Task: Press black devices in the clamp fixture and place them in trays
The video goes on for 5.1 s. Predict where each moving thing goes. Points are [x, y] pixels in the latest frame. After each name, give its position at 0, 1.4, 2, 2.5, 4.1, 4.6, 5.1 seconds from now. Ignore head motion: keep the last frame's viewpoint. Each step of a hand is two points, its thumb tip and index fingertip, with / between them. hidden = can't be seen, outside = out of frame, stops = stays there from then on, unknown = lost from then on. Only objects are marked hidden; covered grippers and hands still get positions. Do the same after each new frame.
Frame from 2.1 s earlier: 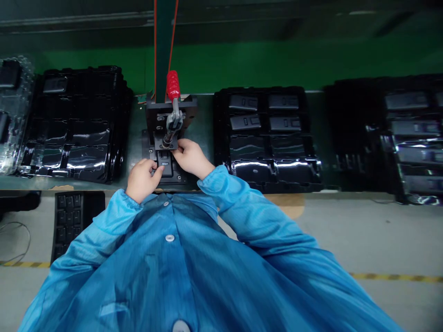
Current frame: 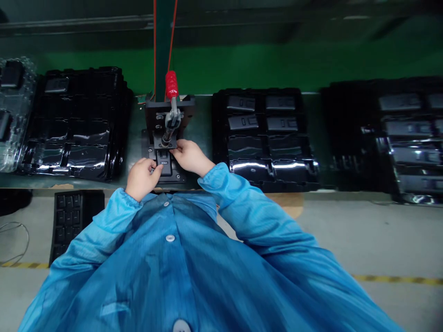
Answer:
left hand: [160, 166]/[155, 172] [160, 166]/[155, 172] [160, 167]/[156, 171] [162, 164]/[154, 172] [157, 186]/[151, 168] unknown
right hand: [172, 150]/[174, 153] [171, 149]/[174, 152] [170, 149]/[172, 151] [172, 149]/[175, 152] [155, 177]/[159, 179] unknown

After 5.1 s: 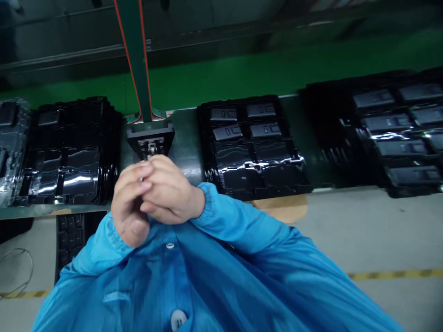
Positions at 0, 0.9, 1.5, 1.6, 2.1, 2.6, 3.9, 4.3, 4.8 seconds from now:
black rectangular device: hidden [156, 179] [159, 197] [162, 202] [189, 207] [222, 209] [271, 150] stops
left hand: [131, 213]/[138, 181] [153, 178]/[148, 175] [159, 193]/[151, 184] [163, 197]/[156, 187] [196, 203]/[186, 190] [234, 209]/[223, 187] [51, 218]/[61, 202] [30, 155]/[33, 156] [53, 130]/[58, 113]
right hand: [139, 205]/[137, 196] [187, 182]/[184, 186] [173, 197]/[174, 190] [174, 197]/[174, 189] [207, 203]/[207, 198] [249, 205]/[246, 200] [276, 160]/[275, 157] [155, 229]/[156, 235] [165, 221]/[166, 227]

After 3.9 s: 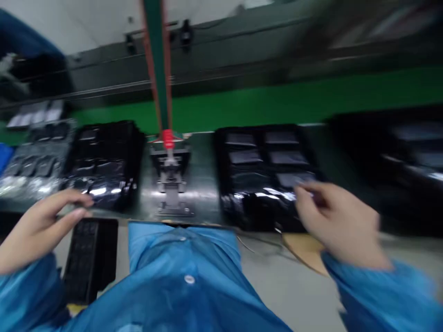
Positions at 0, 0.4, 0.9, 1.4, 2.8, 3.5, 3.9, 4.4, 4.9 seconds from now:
black rectangular device: [89, 134] [89, 134] [87, 135] [88, 134] [87, 202] [144, 214] [163, 210] [169, 200] [168, 196]
left hand: [80, 216]/[87, 204] [67, 163]/[68, 164] [85, 145]/[91, 131] [85, 144]/[91, 132] [88, 211]/[101, 183] [144, 223]/[146, 200] [162, 223]/[162, 202] [168, 213]/[166, 195] [169, 209]/[164, 193]
right hand: [293, 188]/[292, 185] [165, 245]/[165, 253] [175, 238]/[176, 246] [174, 234]/[177, 241] [139, 244]/[142, 251] [148, 228]/[148, 230] [169, 208]/[172, 219] [175, 196]/[180, 206] [174, 192]/[181, 203]

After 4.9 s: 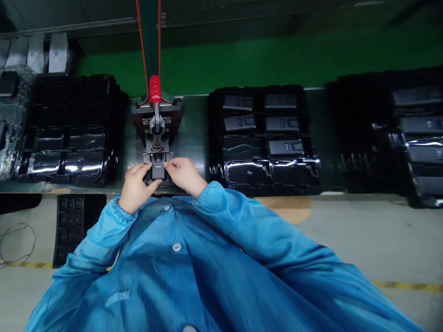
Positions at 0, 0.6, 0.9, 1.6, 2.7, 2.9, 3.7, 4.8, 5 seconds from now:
black rectangular device: [158, 167] [158, 167] [158, 167] [158, 166] hidden hidden hidden [155, 175] [162, 189]
left hand: [158, 180]/[153, 164] [158, 179]/[154, 164] [157, 180]/[154, 164] [149, 186]/[143, 172] unknown
right hand: [164, 163]/[171, 174] [165, 166]/[169, 175] [164, 168]/[168, 174] [160, 90]/[164, 84] unknown

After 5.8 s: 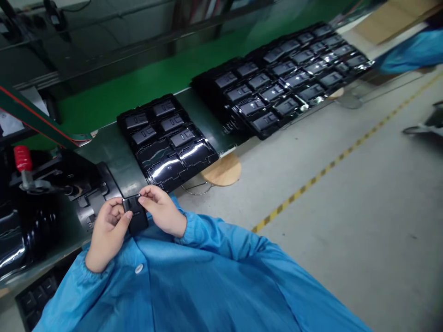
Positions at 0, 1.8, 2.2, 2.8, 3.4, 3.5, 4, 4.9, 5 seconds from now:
black rectangular device: [136, 214] [137, 207] [147, 202] [150, 193] [148, 190] [147, 190] [155, 157] [148, 154] [148, 154]
right hand: [136, 199]/[140, 196] [134, 198]/[138, 186] [151, 190]/[151, 183] [156, 181]/[156, 179] [154, 178]/[155, 175] [153, 177]/[153, 174] [159, 148]/[165, 150] [133, 201]/[134, 204] [117, 246]/[119, 250]

